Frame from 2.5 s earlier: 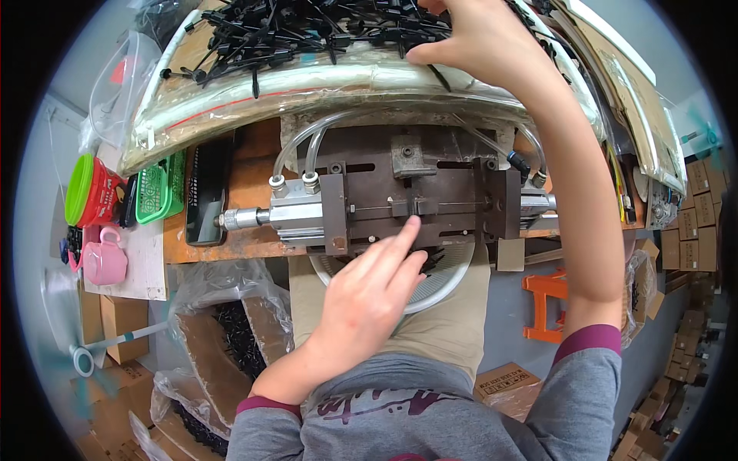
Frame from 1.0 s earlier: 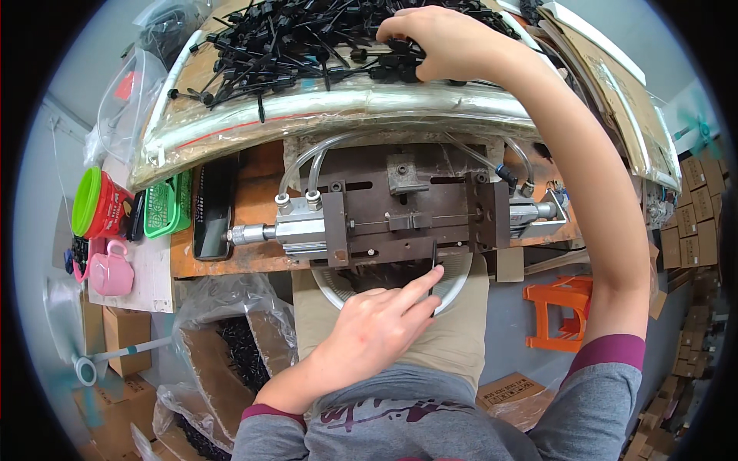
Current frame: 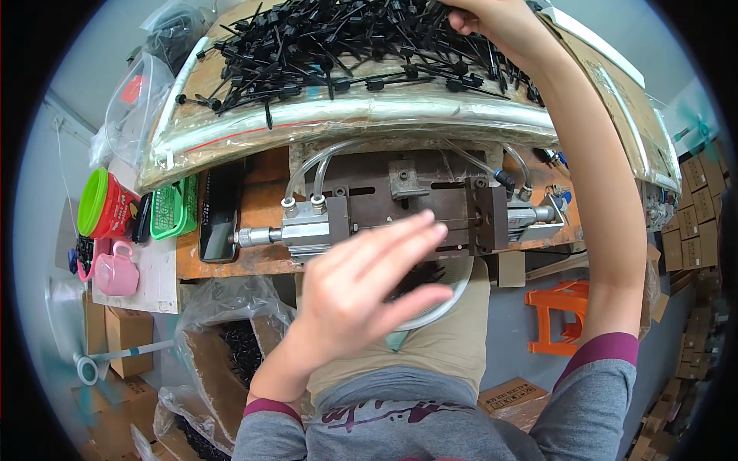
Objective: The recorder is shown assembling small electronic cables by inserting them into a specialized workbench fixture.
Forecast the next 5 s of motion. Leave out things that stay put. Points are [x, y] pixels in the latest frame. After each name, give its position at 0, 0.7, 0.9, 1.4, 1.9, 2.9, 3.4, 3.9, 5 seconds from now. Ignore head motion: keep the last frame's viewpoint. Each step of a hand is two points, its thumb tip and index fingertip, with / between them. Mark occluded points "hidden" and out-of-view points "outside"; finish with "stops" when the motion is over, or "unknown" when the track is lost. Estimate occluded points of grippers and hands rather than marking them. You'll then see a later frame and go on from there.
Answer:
bunch of black plastic stem parts: [452, 9] [478, 196] [507, 198] [504, 260] [493, 263] [451, 261] [495, 247] [474, 215] [410, 216]
black plastic stem part: hidden [434, 234] [416, 259] [411, 221] [413, 244] hidden hidden hidden hidden
black plastic stem part: hidden hidden hidden hidden hidden [422, 261] [411, 221] hidden hidden
left hand: [437, 292]/[437, 224] [426, 268]/[425, 228] [419, 302]/[419, 274] [415, 278]/[416, 260] [422, 305]/[431, 278] [432, 303]/[432, 275] [413, 282]/[415, 261] [424, 303]/[427, 274] [372, 83]/[371, 69]
right hand: outside [493, 168]/[473, 169] [525, 178]/[508, 174] [497, 238]/[497, 242] [473, 254]/[471, 244] [452, 280]/[448, 250] [487, 241]/[483, 218] [460, 246]/[458, 220] [418, 280]/[420, 268]

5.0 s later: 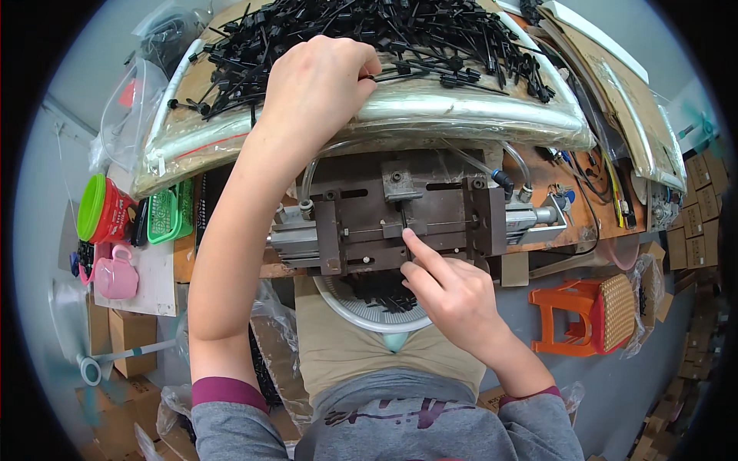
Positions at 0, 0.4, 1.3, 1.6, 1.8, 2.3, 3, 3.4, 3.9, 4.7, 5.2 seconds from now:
black plastic stem part: [386, 77] [373, 116] [406, 217] [405, 216] [403, 216] hidden hidden hidden hidden hidden hidden
bunch of black plastic stem parts: hidden hidden [440, 76] [426, 73] [432, 54] [430, 211] [533, 243] [489, 250] [524, 245] [460, 220] [507, 253]
black plastic stem part: hidden hidden hidden hidden hidden [417, 260] [406, 224] [406, 237] hidden hidden hidden
black plastic stem part: hidden hidden hidden hidden hidden hidden hidden [442, 274] [404, 247] [407, 246] hidden
black plastic stem part: hidden hidden hidden hidden hidden hidden hidden hidden hidden [450, 303] [407, 225]
left hand: [363, 81]/[361, 66] [378, 155]/[378, 124] [408, 284]/[409, 266] [406, 283]/[407, 267] [405, 282]/[407, 268] [408, 281]/[402, 236] [411, 284]/[411, 264] [427, 299]/[429, 281] [413, 307]/[415, 283] [437, 341]/[443, 307] [407, 287]/[410, 266]
right hand: [413, 285]/[415, 273] [417, 281]/[419, 258] [468, 85]/[435, 60] [449, 75]/[424, 61] [445, 64]/[435, 49] [438, 235]/[428, 206] [502, 238]/[513, 229] [488, 241]/[479, 243] [505, 241]/[510, 216] [461, 265]/[453, 234] [497, 259]/[495, 234]

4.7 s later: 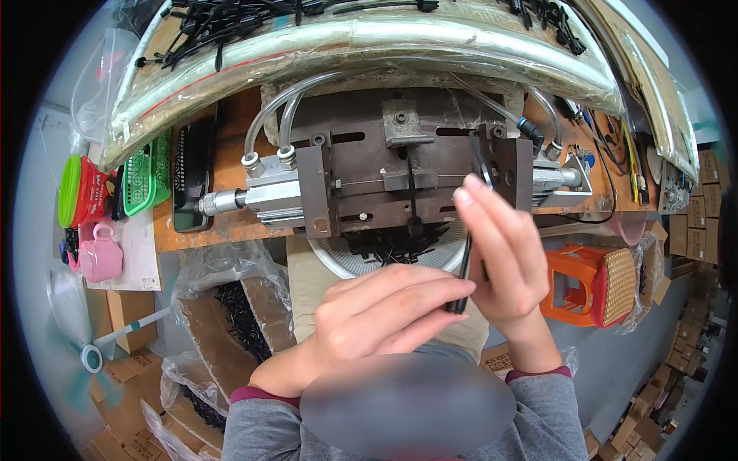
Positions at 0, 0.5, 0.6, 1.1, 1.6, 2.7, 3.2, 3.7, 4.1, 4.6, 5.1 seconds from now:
bunch of black plastic stem parts: [480, 173] [532, 218] [525, 225] [520, 169] [535, 199] [415, 193] hidden hidden hidden hidden hidden
black plastic stem part: [464, 274] [412, 175] [411, 173] hidden hidden hidden hidden hidden hidden hidden hidden
black plastic stem part: hidden hidden hidden [423, 203] [411, 172] hidden hidden hidden hidden hidden hidden
bunch of black plastic stem parts: hidden hidden hidden [390, 2] [390, 2] [462, 27] [373, 179] [319, 170] [347, 194] [352, 213] [410, 198]
black plastic stem part: hidden hidden hidden hidden hidden hidden [450, 205] [408, 169] [410, 193] hidden hidden
black plastic stem part: hidden hidden hidden hidden hidden hidden hidden hidden [438, 226] [408, 172] hidden
left hand: [446, 317]/[456, 280] [410, 248]/[415, 224] [413, 251]/[416, 224] [421, 271]/[423, 240] [413, 249]/[413, 226] [403, 26]/[415, 13] [369, 194]/[399, 169] [351, 188]/[354, 172] [374, 220]/[381, 202] [411, 313]/[381, 200] [407, 264]/[405, 223]
right hand: [477, 227]/[471, 190] [518, 222]/[522, 194] [515, 230]/[516, 203] [475, 223]/[483, 193] [497, 225]/[528, 190] [425, 247]/[432, 199] [446, 258]/[458, 231] [423, 247]/[423, 229] [429, 282]/[438, 262] [423, 247]/[421, 233] outside

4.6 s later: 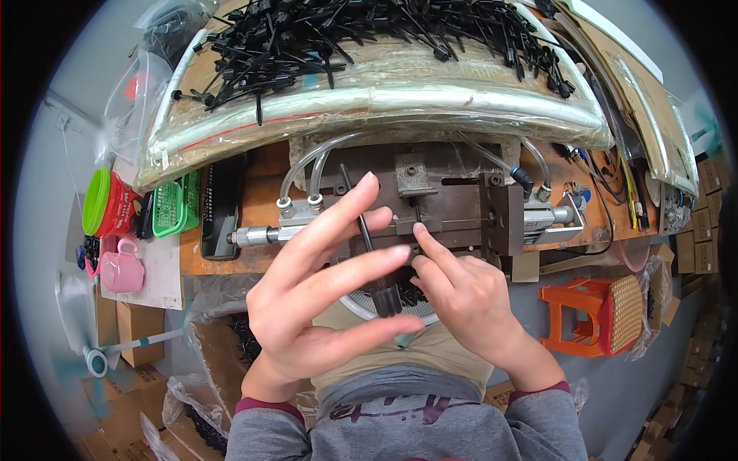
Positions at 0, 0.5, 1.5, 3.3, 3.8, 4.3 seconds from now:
bunch of black plastic stem parts: [371, 251] [419, 240] [422, 208] hidden hidden hidden
bunch of black plastic stem parts: hidden hidden [468, 5] [488, 249] [501, 238] [511, 266]
black plastic stem part: hidden hidden hidden [407, 273] [431, 274] [451, 281]
left hand: [417, 334]/[395, 242] [415, 296]/[414, 261] [425, 280]/[421, 265] [451, 334]/[464, 315] [405, 286]/[436, 276] [424, 306]/[432, 247]
right hand: [430, 283]/[429, 270] [367, 36]/[368, 2] [458, 22]/[455, 10] [458, 258]/[420, 265] [482, 234]/[431, 239] [512, 252]/[461, 245]

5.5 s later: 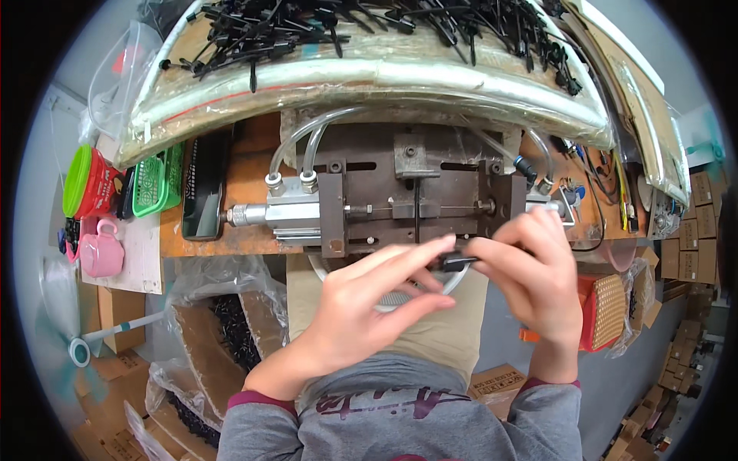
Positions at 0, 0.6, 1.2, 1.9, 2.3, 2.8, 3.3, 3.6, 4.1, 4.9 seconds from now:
bunch of black plastic stem parts: [459, 260] [421, 208] [421, 197] hidden hidden hidden hidden hidden hidden hidden
bunch of black plastic stem parts: hidden [443, 30] [499, 8] [487, 183] [536, 200] [523, 232] [528, 237] [538, 238] [542, 226] [489, 299]
black plastic stem part: hidden hidden hidden [414, 198] [412, 214] [420, 205] hidden hidden hidden hidden
black plastic stem part: hidden hidden hidden hidden hidden hidden [419, 216] [419, 200] hidden hidden
black plastic stem part: hidden hidden hidden hidden hidden hidden hidden hidden [435, 248] [419, 231]
left hand: [432, 290]/[440, 250] [416, 279]/[418, 261] [416, 267]/[418, 251] [407, 235]/[399, 160] [413, 288]/[418, 259] [423, 279]/[430, 250] [419, 282]/[423, 259] [414, 270]/[420, 248] [425, 305]/[428, 278] [426, 301]/[432, 269]
right hand: [481, 270]/[478, 250] [435, 14]/[450, 2] [468, 29]/[474, 21] [454, 207]/[436, 173] [519, 194]/[510, 185] [495, 225]/[498, 224] [508, 229]/[504, 225] [530, 228]/[519, 232] [527, 222]/[524, 209] [476, 265]/[473, 231]

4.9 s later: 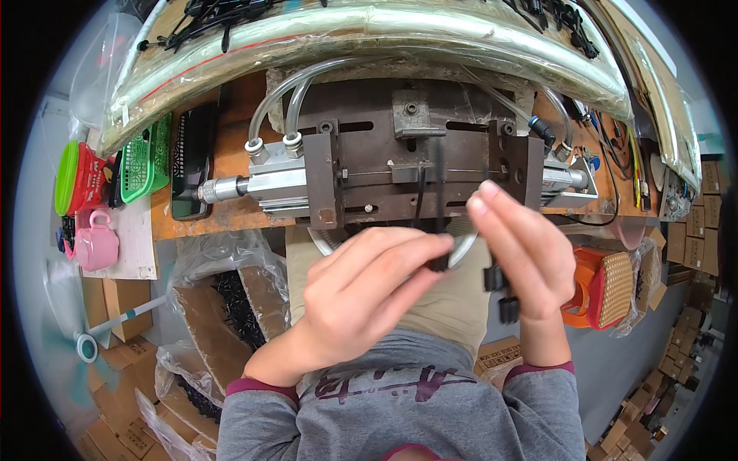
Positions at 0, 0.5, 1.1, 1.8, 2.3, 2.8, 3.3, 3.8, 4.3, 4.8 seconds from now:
bunch of black plastic stem parts: [500, 277] [514, 264] [528, 260] [416, 162] hidden hidden hidden hidden hidden hidden
black plastic stem part: [439, 219] [420, 166] hidden hidden hidden hidden hidden hidden hidden hidden
black plastic stem part: hidden hidden hidden outside [406, 79] [443, 228] [416, 215] [422, 170] [419, 157] hidden
bunch of black plastic stem parts: hidden hidden hidden hidden hidden hidden outside outside outside [526, 123]
left hand: [430, 277]/[436, 242] [423, 252]/[429, 222] [416, 244]/[421, 223] [467, 5]/outside [413, 159]/[420, 105] [419, 296]/[428, 272] [409, 283]/[410, 261] [422, 249]/[420, 230] [421, 238]/[417, 222] [430, 256]/[439, 182]
right hand: [486, 237]/[482, 198] [499, 222]/[509, 205] [473, 316]/[528, 177] [416, 239]/[427, 227] [437, 72]/[460, 59] outside outside outside unknown

